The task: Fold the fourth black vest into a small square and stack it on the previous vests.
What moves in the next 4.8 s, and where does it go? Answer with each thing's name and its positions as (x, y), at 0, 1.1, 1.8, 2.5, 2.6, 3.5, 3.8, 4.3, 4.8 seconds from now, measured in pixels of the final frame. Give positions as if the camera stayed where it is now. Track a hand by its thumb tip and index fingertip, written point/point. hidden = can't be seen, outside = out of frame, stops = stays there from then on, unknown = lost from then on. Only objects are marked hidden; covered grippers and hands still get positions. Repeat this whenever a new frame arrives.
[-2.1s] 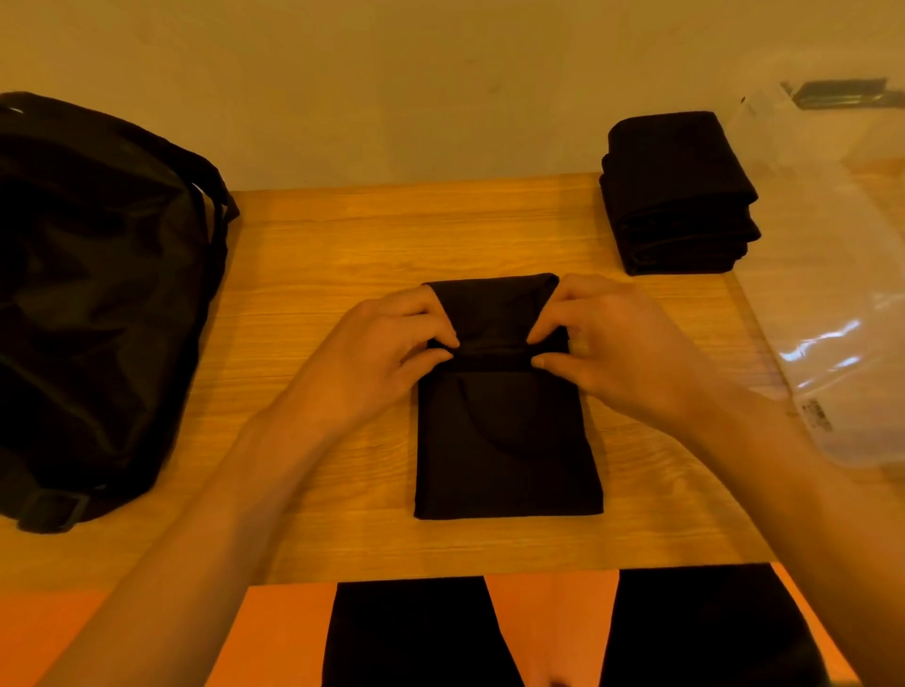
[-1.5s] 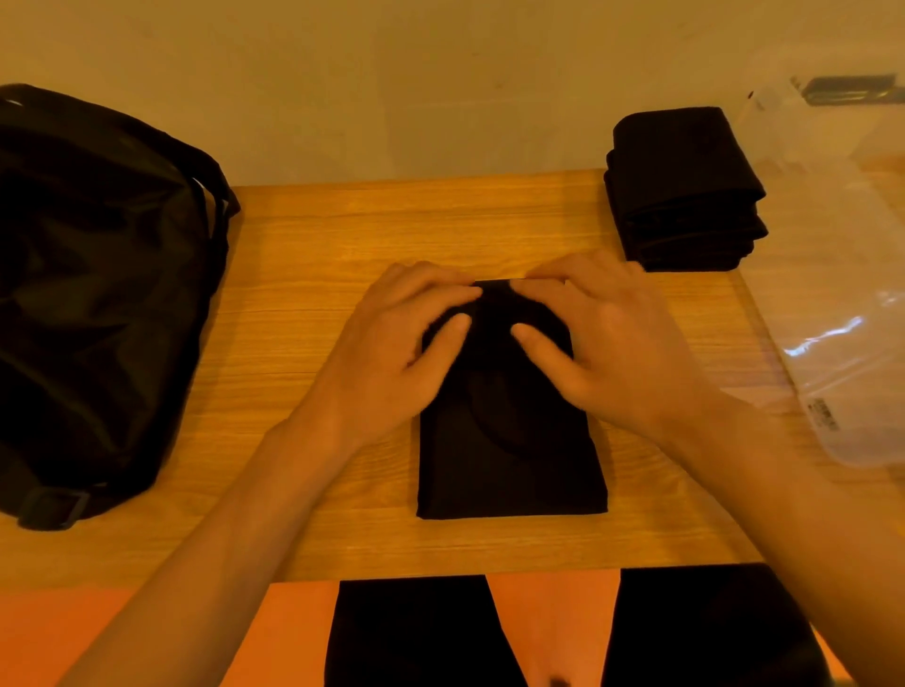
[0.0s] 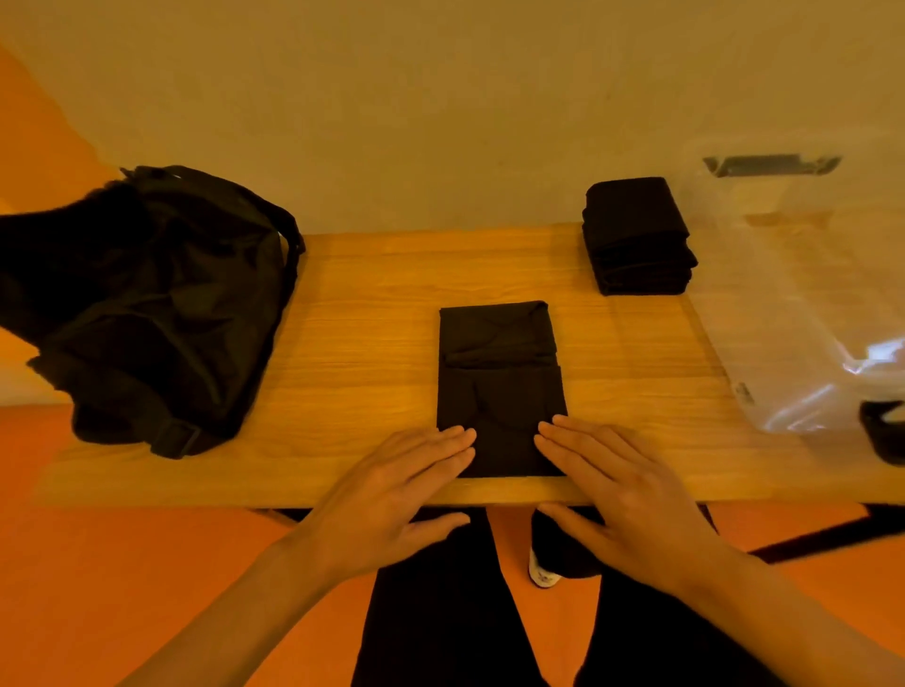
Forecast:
black vest: (499, 392) (511, 404) (509, 405) (510, 408) (510, 406) (511, 414) (537, 408) (606, 371) (623, 361)
left hand: (470, 511)/(476, 444) (463, 362)/(462, 346) (451, 348)/(449, 348) (474, 384)/(460, 328) (461, 375)/(451, 325) (495, 386)/(488, 365) (504, 385)/(503, 357) (591, 285)/(584, 275) (641, 205)/(610, 217)
right hand: (539, 499)/(534, 436) (540, 362)/(551, 325) (549, 340)/(551, 342) (544, 373)/(549, 324) (557, 369)/(564, 322) (529, 374)/(528, 347) (570, 369)/(580, 362) (631, 362)/(668, 328) (588, 396)/(596, 333)

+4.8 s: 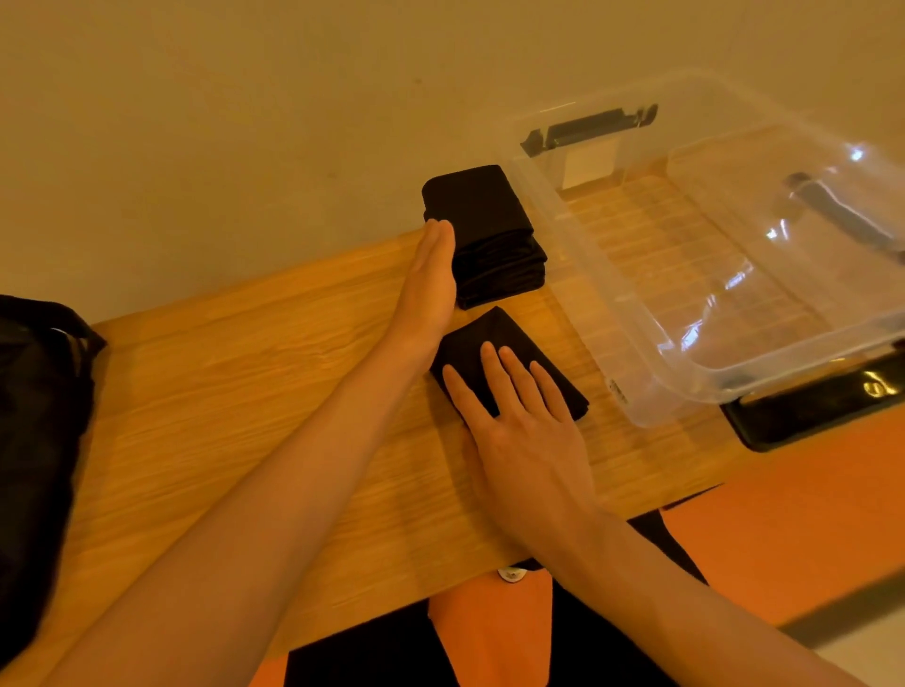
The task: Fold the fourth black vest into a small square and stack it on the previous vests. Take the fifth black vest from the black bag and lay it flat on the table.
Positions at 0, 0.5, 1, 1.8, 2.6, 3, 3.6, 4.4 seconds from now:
black vest: (509, 365) (541, 355) stops
left hand: (457, 216)/(445, 223) (451, 231)/(438, 234) (480, 224)/(465, 229) (492, 209)/(452, 182) (535, 244)/(519, 201) (475, 258)/(450, 205) outside outside
right hand: (467, 435)/(457, 364) (502, 411)/(501, 340) (497, 404)/(498, 334) (493, 399)/(499, 336) (468, 386)/(500, 324) (457, 384)/(488, 309) outside/(8, 325) outside

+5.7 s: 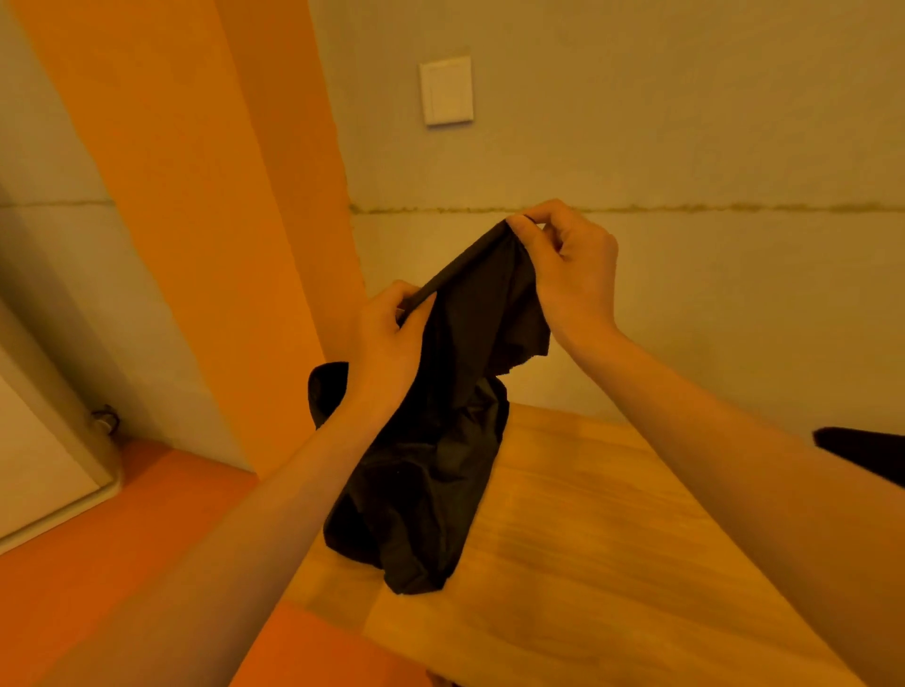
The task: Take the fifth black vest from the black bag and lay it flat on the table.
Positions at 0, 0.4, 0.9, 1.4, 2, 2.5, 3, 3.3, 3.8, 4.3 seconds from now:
black vest: (474, 319) (529, 370) (545, 384) (670, 421) (795, 377) (728, 455) (598, 378) (598, 274) (640, 249) (798, 273)
left hand: (432, 293)/(436, 319) (550, 329)/(557, 341) (533, 296)/(554, 289) (758, 332)/(728, 342) outside (665, 443)/(587, 377) (418, 546)/(403, 448) (398, 524)/(385, 420) (688, 187)/(630, 148) outside
right hand: (516, 216)/(511, 230) (551, 249)/(575, 284) (590, 399)/(599, 407) (787, 280)/(768, 280) outside outside/(868, 189) (783, 118)/(748, 117) outside outside outside

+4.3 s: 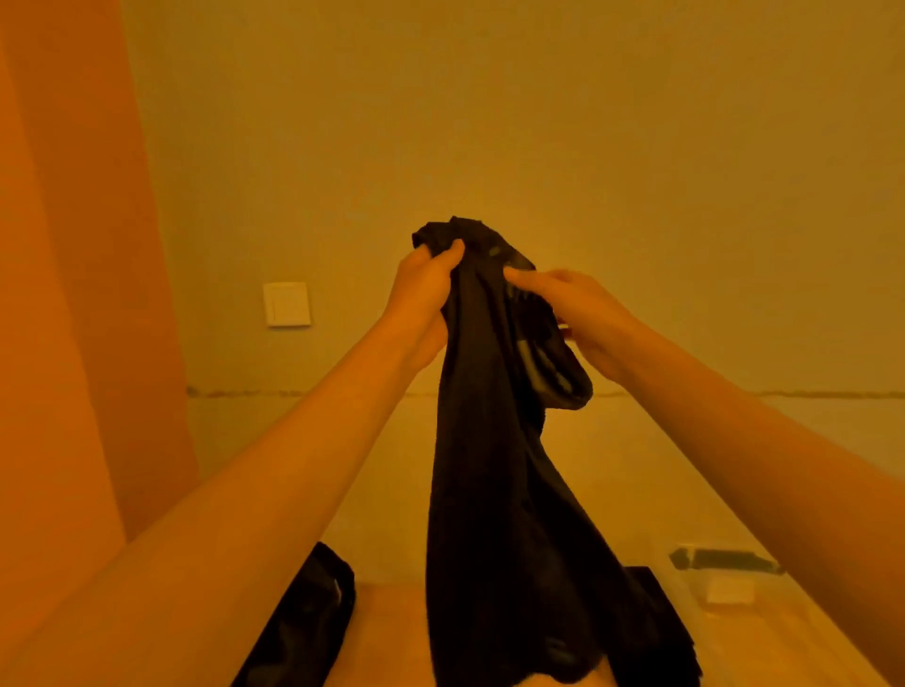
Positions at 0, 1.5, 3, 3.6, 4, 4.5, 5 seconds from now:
black vest: (502, 489) (515, 570) (473, 534) (496, 522) (515, 527) (543, 516) (527, 479)
left hand: (457, 244)/(470, 241) (413, 359)/(412, 335) (408, 285)/(401, 258) (376, 300)/(371, 277) (387, 294)/(387, 289) (392, 318)/(387, 309) (398, 184)/(400, 203)
right hand: (504, 280)/(519, 292) (617, 433)/(615, 453) (614, 427)/(598, 419) (622, 312)/(621, 310) (631, 289)/(621, 297) (651, 247)/(638, 269) (687, 174)/(679, 202)

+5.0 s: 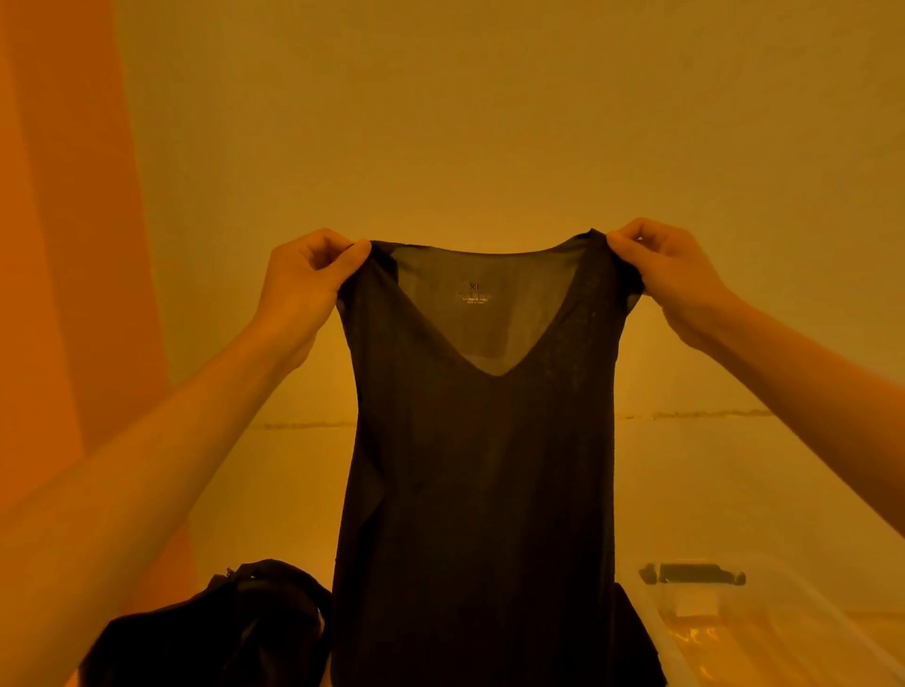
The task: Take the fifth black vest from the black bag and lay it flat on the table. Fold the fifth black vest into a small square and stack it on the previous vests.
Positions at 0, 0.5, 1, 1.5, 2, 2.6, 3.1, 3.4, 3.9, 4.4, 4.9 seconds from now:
black vest: (484, 496) (493, 493) (493, 519) (469, 575) (508, 622) (462, 674) outside outside outside outside outside
left hand: (366, 244)/(369, 259) (351, 231)/(355, 253) (305, 221)/(304, 226) (248, 232)/(262, 259) (283, 308)/(287, 321) (392, 473)/(382, 484) (399, 548)/(391, 562) (396, 545)/(389, 553) outside/(382, 647) outside outside
right hand: (607, 232)/(602, 254) (595, 189)/(599, 215) (625, 156)/(625, 185) (662, 124)/(664, 163) (655, 212)/(660, 249) (517, 459)/(532, 475) (515, 539)/(528, 552) (510, 542)/(522, 548) (491, 672)/(524, 642) outside/(519, 672) outside

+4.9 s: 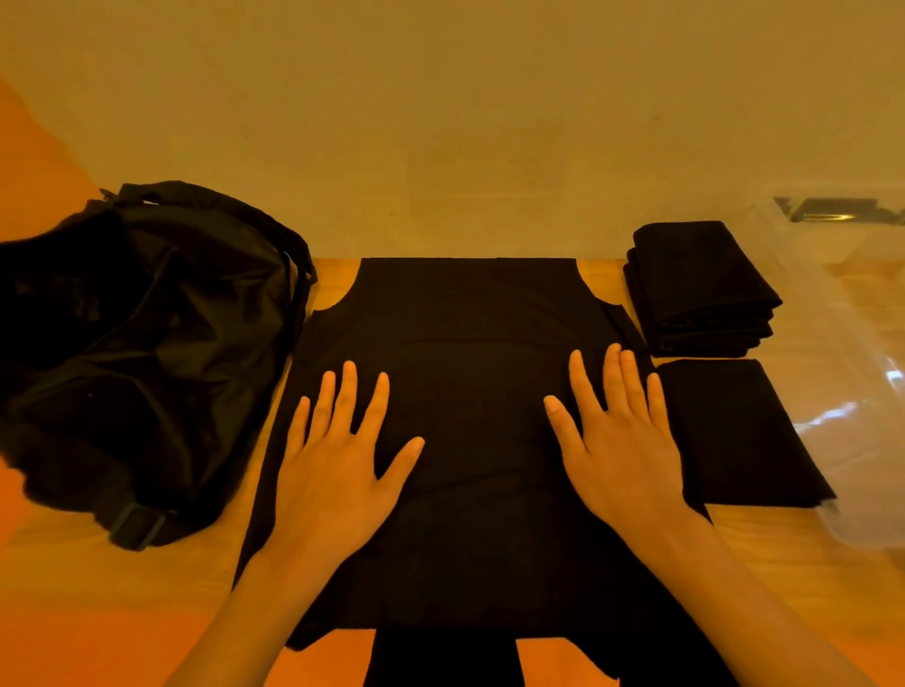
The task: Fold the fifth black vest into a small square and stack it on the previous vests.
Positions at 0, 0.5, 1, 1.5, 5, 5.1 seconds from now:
black vest: (474, 446) (472, 453) (482, 477) (485, 556) outside outside
left hand: (416, 432)/(379, 374) (397, 490)/(364, 415) (286, 622)/(236, 610) outside/(266, 656) outside outside
right hand: (556, 398)/(581, 353) (558, 443)/(570, 383) (700, 638)/(741, 656) outside outside outside

